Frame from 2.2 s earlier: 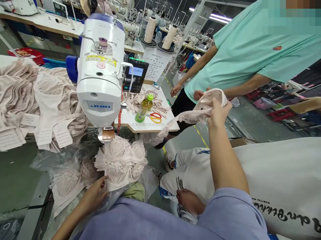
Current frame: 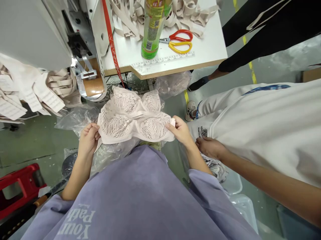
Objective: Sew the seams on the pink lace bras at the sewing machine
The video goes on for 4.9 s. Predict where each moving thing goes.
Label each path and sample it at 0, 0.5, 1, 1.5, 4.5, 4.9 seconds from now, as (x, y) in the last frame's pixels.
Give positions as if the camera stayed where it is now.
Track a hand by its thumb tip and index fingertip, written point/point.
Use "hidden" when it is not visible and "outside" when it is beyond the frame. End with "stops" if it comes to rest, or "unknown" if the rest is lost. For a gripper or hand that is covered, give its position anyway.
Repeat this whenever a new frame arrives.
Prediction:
pink lace bra: (135, 128) (136, 123) (138, 130) (112, 141) (94, 103) (99, 107)
left hand: (101, 127)/(98, 130) (117, 130)/(118, 122) (123, 140)/(113, 143) (112, 138)/(107, 142) (65, 76)/(71, 82) (67, 81)/(58, 87)
right hand: (166, 125)/(172, 127) (154, 130)/(154, 131) (150, 111)/(145, 109) (117, 147)/(119, 139) (93, 84)/(97, 84) (108, 84)/(112, 86)

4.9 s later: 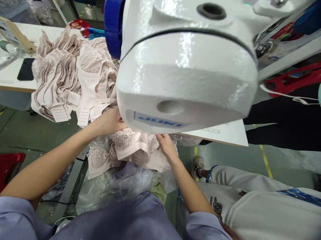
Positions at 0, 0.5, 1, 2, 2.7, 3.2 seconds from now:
pink lace bra: (140, 148) (142, 148) (149, 149) (141, 151) (143, 150) (147, 152)
right hand: (155, 133)/(152, 129) (162, 149)/(157, 140) (174, 146)/(172, 143) (146, 135)/(155, 143) (148, 133)/(158, 141) (158, 141)/(163, 149)

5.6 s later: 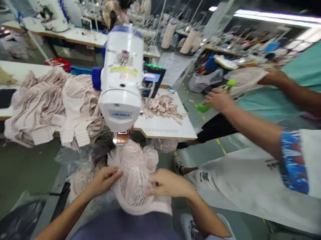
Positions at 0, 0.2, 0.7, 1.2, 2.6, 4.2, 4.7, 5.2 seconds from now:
pink lace bra: (138, 190) (131, 181) (126, 153) (127, 149) (136, 165) (125, 147) (126, 150) (128, 154)
left hand: (123, 172)/(115, 182) (131, 173)/(121, 181) (117, 139)/(114, 142) (116, 136)/(113, 138) (135, 187)/(143, 169) (111, 133)/(106, 132) unknown
right hand: (143, 191)/(145, 185) (138, 175)/(137, 155) (129, 140)/(131, 144) (128, 135)/(133, 140) (136, 188)/(133, 188) (127, 134)/(126, 135) (137, 138)/(130, 138) (144, 150)/(138, 148)

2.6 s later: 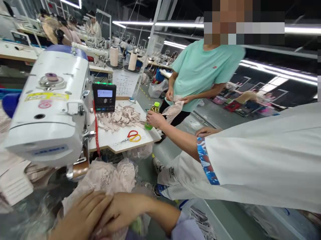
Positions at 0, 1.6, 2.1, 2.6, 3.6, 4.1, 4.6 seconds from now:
pink lace bra: (93, 203) (88, 183) (93, 184) (97, 186) (84, 217) (85, 197) (85, 186)
left hand: (101, 229)/(109, 200) (64, 168)/(52, 172) unknown
right hand: (100, 232)/(99, 232) (85, 164)/(86, 164) (100, 163)/(95, 163) (112, 172)/(107, 172) (89, 210)/(86, 208) (81, 181)/(85, 185) (82, 170)/(93, 173)

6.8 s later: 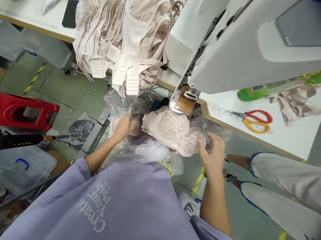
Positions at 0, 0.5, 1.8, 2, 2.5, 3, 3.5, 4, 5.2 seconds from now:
pink lace bra: (173, 131) (180, 128) stops
pink lace bra: (123, 126) (122, 132) hidden hidden hidden (262, 69) (230, 100) (245, 153) hidden
left hand: (137, 124)/(134, 121) (132, 138)/(127, 144) (193, 126)/(172, 128) (187, 106)/(173, 109) (176, 91)/(170, 94) (172, 89)/(169, 90) (172, 89)/(169, 91) (196, 161)/(215, 144) (179, 100)/(165, 103)
right hand: (200, 141)/(206, 134) (134, 148)/(135, 134) (191, 129)/(187, 136) (191, 111)/(190, 121) (193, 99)/(189, 101) (186, 122)/(179, 110) (184, 137)/(179, 142) (194, 162)/(189, 172) (192, 112)/(194, 118)

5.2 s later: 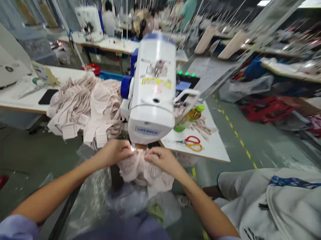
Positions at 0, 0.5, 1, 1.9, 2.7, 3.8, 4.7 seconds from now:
pink lace bra: (145, 170) (144, 164) (145, 162) (142, 164) (144, 180) (143, 162) (145, 168)
left hand: (133, 153)/(126, 156) (134, 141)/(130, 142) (131, 140)/(125, 141) (130, 139)/(127, 141) (148, 187)/(149, 171) (131, 142)/(133, 140) (135, 175)/(130, 158)
right hand: (145, 158)/(148, 161) (145, 148)/(144, 148) (146, 147)/(144, 144) (160, 164)/(158, 163) (142, 177)/(140, 181) (143, 148)/(141, 147) (151, 153)/(155, 160)

